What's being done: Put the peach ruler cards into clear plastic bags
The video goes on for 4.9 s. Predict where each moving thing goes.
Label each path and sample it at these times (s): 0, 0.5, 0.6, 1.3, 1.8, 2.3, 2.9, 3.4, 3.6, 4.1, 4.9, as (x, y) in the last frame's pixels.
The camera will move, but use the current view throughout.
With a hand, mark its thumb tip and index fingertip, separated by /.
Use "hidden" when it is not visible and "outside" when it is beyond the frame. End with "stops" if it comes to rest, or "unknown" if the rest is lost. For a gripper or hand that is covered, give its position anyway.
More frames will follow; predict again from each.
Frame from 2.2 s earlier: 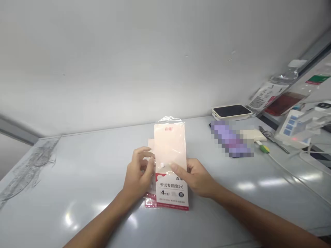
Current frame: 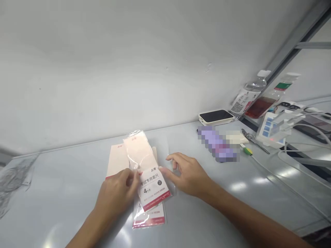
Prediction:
peach ruler card: (146, 170) (159, 194) (155, 198) (159, 203) (156, 203) (155, 202) (152, 183) (115, 177) (113, 178) (111, 180) (111, 180)
peach ruler card: (149, 212) (149, 212) (149, 212) (149, 212) (149, 212) (149, 212) (149, 212) (149, 212) (149, 212) (142, 186) (153, 196)
clear plastic snap bag: (146, 169) (159, 193) (155, 196) (159, 201) (156, 201) (155, 200) (152, 180) (185, 164) (187, 165) (184, 168) (184, 168)
clear plastic snap bag: (149, 214) (149, 214) (149, 214) (149, 214) (149, 214) (149, 214) (149, 214) (149, 214) (149, 214) (142, 186) (154, 194)
left hand: (138, 176)/(132, 187) (149, 190)/(147, 187) (150, 193)/(150, 195) (151, 197)/(151, 206) (152, 195)/(152, 201) (149, 191)/(150, 194) (143, 179)/(149, 185) (109, 166)/(103, 177) (118, 168)/(108, 176) (138, 183)/(135, 194) (146, 191)/(150, 197)
right hand: (164, 168)/(167, 162) (159, 188)/(160, 199) (160, 192)/(163, 203) (162, 192)/(168, 205) (160, 192)/(164, 206) unknown

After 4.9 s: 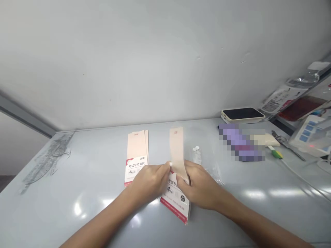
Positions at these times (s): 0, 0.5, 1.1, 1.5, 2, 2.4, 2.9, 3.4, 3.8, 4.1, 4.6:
peach ruler card: (176, 174) (175, 174) (178, 168) (178, 163) (140, 159) (138, 159) (142, 154) (157, 153) (159, 153) (161, 154) (167, 162)
clear plastic snap bag: (177, 172) (175, 173) (178, 166) (178, 160) (201, 156) (203, 156) (204, 155) (194, 165) (191, 161) stops
left hand: (165, 172)/(168, 178) (165, 173)/(169, 176) (162, 161)/(158, 144) (164, 160)/(167, 167) (136, 151)/(129, 158) (132, 146)/(123, 157) (145, 152)/(135, 157) (158, 156)/(158, 152) (158, 155)/(159, 149) (158, 154)/(161, 152) (164, 161)/(166, 165)
right hand: (180, 176)/(178, 182) (178, 177)/(176, 183) (177, 167)/(170, 171) (177, 165)/(173, 170) (198, 148)/(205, 155) (207, 140)/(216, 147) (198, 145)/(212, 151) (194, 157)/(203, 170) (196, 150)/(189, 147) (192, 151)/(181, 138) (194, 146)/(180, 136)

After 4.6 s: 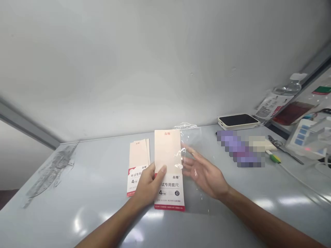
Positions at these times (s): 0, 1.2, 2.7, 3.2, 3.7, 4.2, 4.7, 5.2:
peach ruler card: (138, 167) (138, 167) (138, 167) (138, 167) (136, 168) (137, 169) (137, 159) (141, 153)
peach ruler card: (169, 169) (178, 177) (176, 184) (167, 170) stops
clear plastic snap bag: (190, 168) (184, 174) (176, 181) (168, 170) stops
left hand: (166, 169)/(168, 172) (171, 175)/(163, 181) (171, 177)/(173, 184) (153, 161)/(144, 172) (145, 168)/(131, 171) (148, 172)/(131, 170) (140, 160)/(129, 155) (143, 156)/(132, 147)
right hand: (194, 153)/(180, 144) (182, 172)/(174, 174) (176, 181)/(171, 187) (195, 155)/(199, 160) (196, 162)/(209, 162) (191, 162)/(204, 160) (197, 165)/(208, 156) (207, 152)/(205, 148)

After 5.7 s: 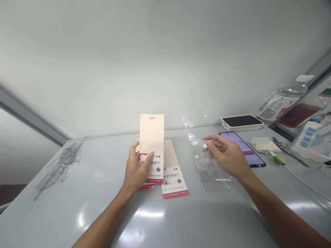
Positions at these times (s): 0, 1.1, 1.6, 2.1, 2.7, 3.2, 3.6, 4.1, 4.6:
peach ruler card: (152, 149) (158, 153) (164, 156) (168, 162) (169, 161) (168, 160) (170, 161) (177, 166) (184, 175)
clear plastic snap bag: (204, 148) (196, 168) (195, 167) (202, 161) (200, 163) (197, 164) (192, 165) (188, 166) (192, 172)
left hand: (153, 153)/(143, 142) (160, 164)/(152, 150) (163, 164)/(158, 148) (167, 164)/(165, 152) (167, 164)/(164, 151) (166, 165)/(160, 150) (167, 167)/(162, 152) (165, 163)/(167, 152) (174, 175)/(171, 177)
right hand: (208, 144)/(205, 143) (194, 169)/(200, 179) (197, 164)/(191, 162) (206, 153)/(194, 139) (204, 152)/(190, 141) (199, 153)/(184, 146) (195, 156)/(180, 149) (194, 156)/(178, 155) (191, 164)/(179, 161)

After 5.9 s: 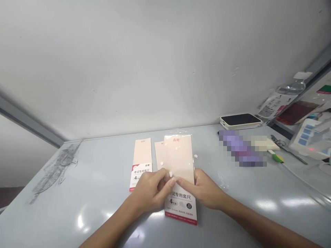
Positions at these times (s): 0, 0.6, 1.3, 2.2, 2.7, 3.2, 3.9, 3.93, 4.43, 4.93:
peach ruler card: (142, 164) (142, 164) (142, 165) (171, 175) (163, 169) (166, 171) (163, 166) (163, 166) (163, 165) (166, 169)
peach ruler card: (180, 179) (178, 181) (184, 190) stops
clear plastic snap bag: hidden hidden (209, 162) (189, 152) (200, 171) (200, 170) (192, 171) (193, 171) (192, 171) (183, 170)
clear plastic snap bag: (181, 177) (178, 179) (185, 191) stops
left hand: (171, 181)/(166, 189) (172, 177)/(174, 184) (149, 165)/(134, 165) (166, 170)/(164, 175) (161, 163)/(160, 166) (161, 164)/(162, 166) (157, 164)/(155, 161) (157, 163)/(155, 161) (157, 164)/(156, 160) (161, 165)/(161, 161)
right hand: (177, 178)/(168, 179) (179, 179)/(177, 187) (202, 155)/(214, 154) (201, 161)/(203, 166) (199, 168)/(205, 171) (200, 159)/(186, 140) (193, 163)/(175, 154) (194, 163)/(176, 154) (194, 164)/(175, 155) (183, 169)/(170, 169)

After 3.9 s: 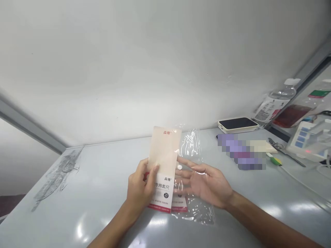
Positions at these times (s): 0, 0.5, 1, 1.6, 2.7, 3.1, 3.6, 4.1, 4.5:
peach ruler card: (163, 170) (162, 170) (166, 173) (180, 182) (182, 185) (179, 187) (175, 182) (174, 181) (171, 179)
clear plastic snap bag: (192, 175) (191, 175) (182, 174) (183, 179) (181, 182) (178, 185) (175, 181) (175, 181) (172, 179)
left hand: (157, 168)/(155, 165) (157, 168)/(156, 165) (160, 169)/(161, 165) (169, 176)/(160, 186) (177, 186)/(176, 180) (177, 184)/(175, 190) (162, 168)/(154, 165) (170, 181)/(159, 181) (164, 175)/(159, 186)
right hand: (192, 167)/(175, 158) (193, 168)/(174, 159) (182, 173)/(170, 173) (183, 170)/(176, 178) (179, 191)/(169, 191) (182, 186)/(177, 204) (184, 171)/(187, 176) (181, 192)/(195, 201) (183, 177)/(195, 188)

